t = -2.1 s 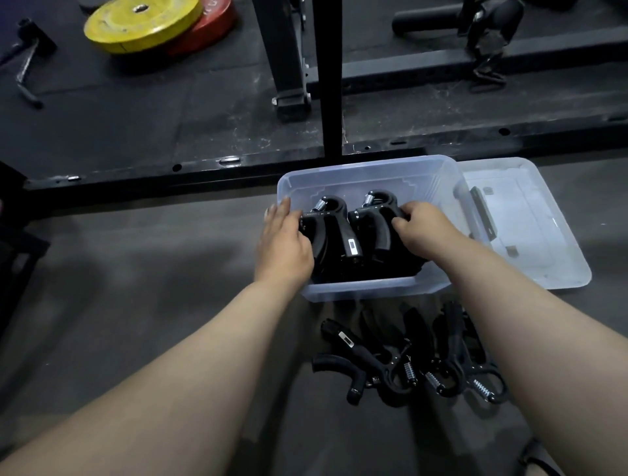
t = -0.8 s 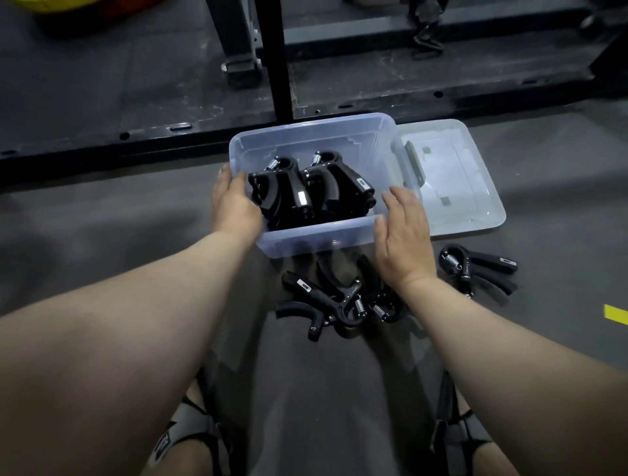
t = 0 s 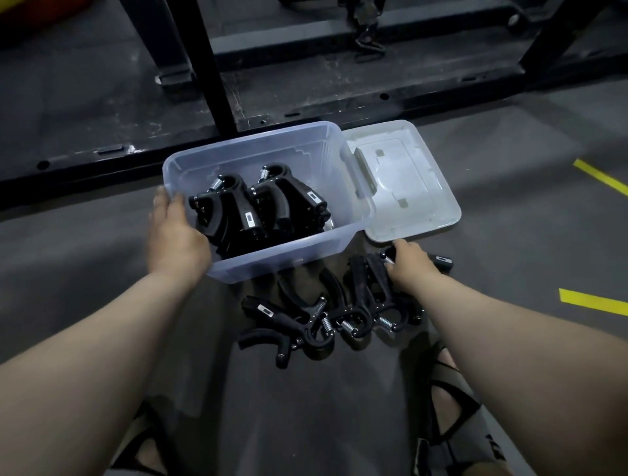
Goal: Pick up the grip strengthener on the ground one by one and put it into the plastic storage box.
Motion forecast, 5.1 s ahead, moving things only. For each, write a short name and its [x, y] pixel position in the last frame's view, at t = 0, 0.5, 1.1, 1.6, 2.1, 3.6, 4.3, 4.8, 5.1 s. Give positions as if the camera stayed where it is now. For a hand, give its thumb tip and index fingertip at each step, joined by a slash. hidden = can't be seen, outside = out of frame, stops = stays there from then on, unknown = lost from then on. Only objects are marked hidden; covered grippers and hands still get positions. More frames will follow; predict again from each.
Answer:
black grip strengthener: [414, 263] [412, 271] [421, 171] [328, 160] [319, 196] hidden hidden hidden hidden
black grip strengthener: [386, 298] [386, 298] [386, 298] [386, 298] [386, 298] [386, 298] [386, 298] [396, 277] [403, 286]
left hand: [178, 231]/[172, 189] [188, 227]/[176, 186] [184, 224]/[180, 188] [182, 223]/[181, 187] [183, 223]/[182, 189] [178, 247]/[187, 223] [196, 221]/[187, 201] stops
right hand: [386, 264]/[394, 251] [407, 288]/[416, 260] [427, 170]/[406, 178] [338, 168]/[326, 171] [325, 196]/[322, 200] [335, 263]/[326, 235] [380, 307]/[396, 276] [415, 273]/[418, 273] [406, 270]/[411, 269]

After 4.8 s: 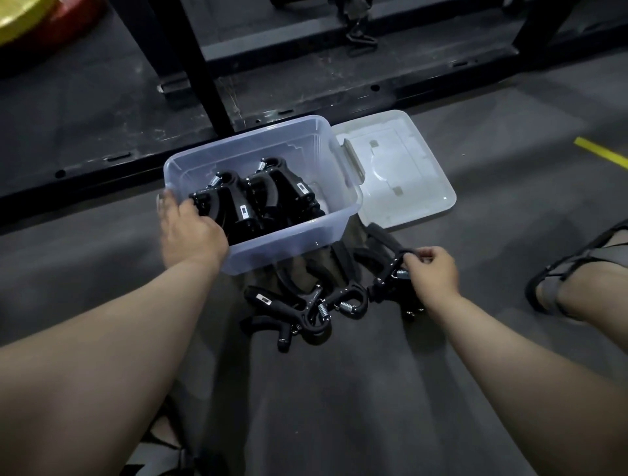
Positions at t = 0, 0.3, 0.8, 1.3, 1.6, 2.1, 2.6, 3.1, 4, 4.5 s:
black grip strengthener: [390, 261] [394, 269] [375, 255] [420, 163] [330, 142] [315, 170] [316, 196] [313, 197] stops
right hand: [407, 257]/[411, 257] [396, 253]/[401, 252] [360, 267]/[367, 255] [414, 161]/[428, 155] [315, 124]/[329, 105] [312, 159]/[306, 163] [317, 198]/[315, 203] [310, 200]/[306, 207] [346, 166]/[326, 161] [401, 289]/[403, 276]

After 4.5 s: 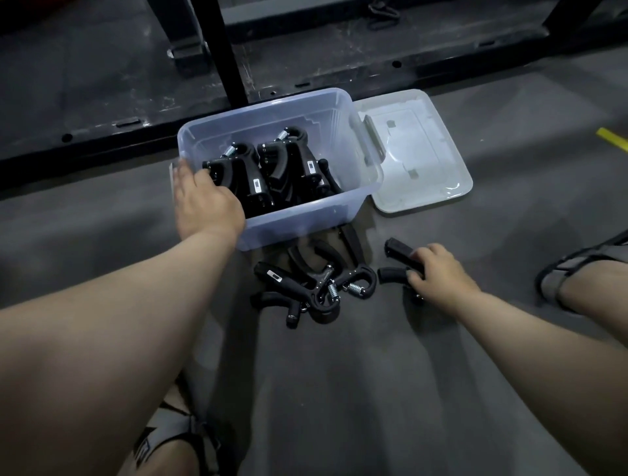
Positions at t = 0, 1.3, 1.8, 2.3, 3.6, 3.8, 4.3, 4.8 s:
black grip strengthener: [412, 272] [407, 228] [339, 109] [328, 157] [330, 165] [328, 166] stops
right hand: [413, 272]/[415, 260] [410, 231]/[407, 234] [353, 125]/[352, 130] [334, 173]/[329, 168] [342, 181]/[337, 176] [341, 184]/[340, 181] [336, 179]/[337, 187] [334, 183]/[332, 180]

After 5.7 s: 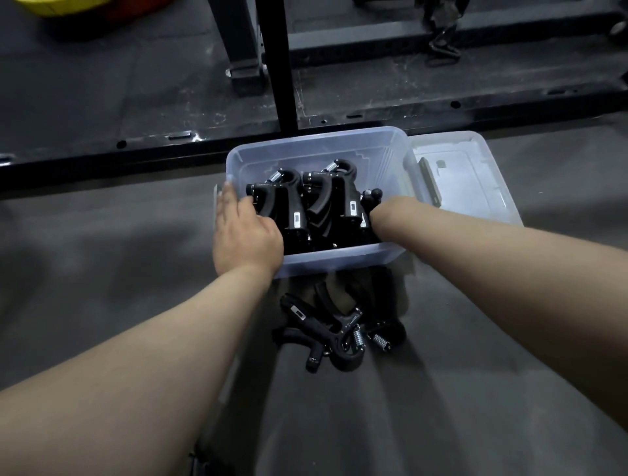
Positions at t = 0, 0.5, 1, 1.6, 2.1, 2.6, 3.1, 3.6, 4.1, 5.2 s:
black grip strengthener with white label: [328, 327] [328, 327] [328, 327] [328, 327] [318, 337] [340, 312] [359, 303] [335, 292] [361, 226] [301, 234]
left hand: [253, 215]/[249, 197] [253, 216]/[248, 197] [253, 215]/[247, 196] [250, 215]/[245, 195] [255, 217]/[249, 200] [255, 218]/[250, 202] [255, 219]/[249, 203] [254, 231]/[250, 207] [240, 266]/[248, 245] [256, 202]/[254, 200]
right hand: [383, 232]/[383, 222] [382, 220]/[380, 197] [394, 224]/[399, 219] [355, 298]/[361, 257] [350, 331]/[329, 290] [304, 321]/[364, 311] [354, 334]/[380, 328] [358, 301]/[364, 313] [384, 229]/[371, 238] [288, 233]/[304, 216]

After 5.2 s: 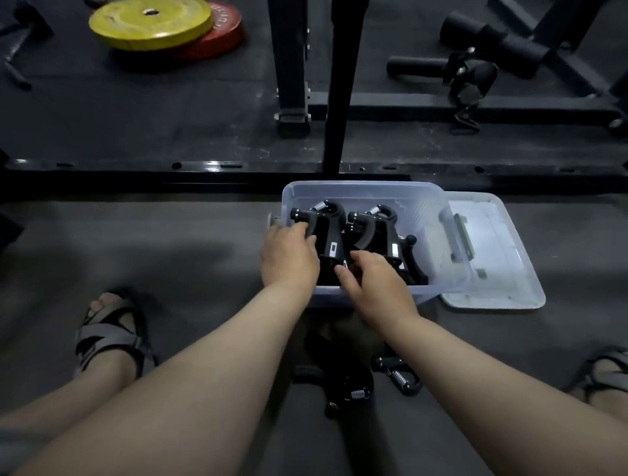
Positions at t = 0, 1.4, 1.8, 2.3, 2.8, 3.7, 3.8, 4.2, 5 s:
black grip strengthener: [395, 368] [402, 363] [409, 369] [422, 274] [386, 220] [374, 225] stops
left hand: [309, 233]/[306, 231] [302, 238]/[300, 228] [303, 238]/[299, 230] [305, 238]/[301, 231] [304, 239]/[301, 230] [309, 241]/[304, 231] [311, 241]/[304, 233] [308, 240]/[302, 226] [307, 250]/[303, 220]
right hand: [338, 265]/[350, 251] [419, 357]/[408, 343] [405, 341]/[406, 360] [428, 285]/[405, 273] [389, 221]/[386, 220] [381, 227]/[390, 217] [372, 241]/[386, 210] [330, 258]/[333, 226] [365, 259]/[388, 217]

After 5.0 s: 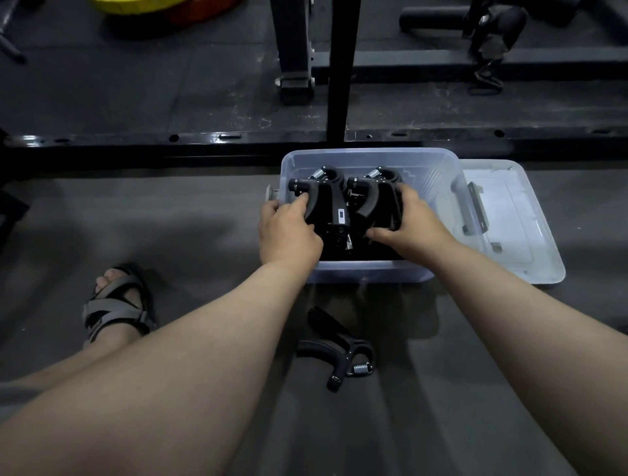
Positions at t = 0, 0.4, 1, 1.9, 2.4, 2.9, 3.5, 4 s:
black grip strengthener: [341, 350] [341, 350] [341, 350] [341, 350] [337, 346] [368, 332] [364, 346] [480, 179]
left hand: [307, 223]/[303, 191] [316, 213]/[302, 194] [317, 218]/[306, 193] [309, 208]/[303, 192] [302, 210]/[299, 200] stops
right hand: [369, 232]/[395, 187] [386, 228]/[398, 186] [386, 223]/[395, 182] [363, 320]/[369, 276] [327, 381]/[343, 336] [348, 343]/[389, 358] [359, 350]/[369, 350] [487, 186]/[481, 194]

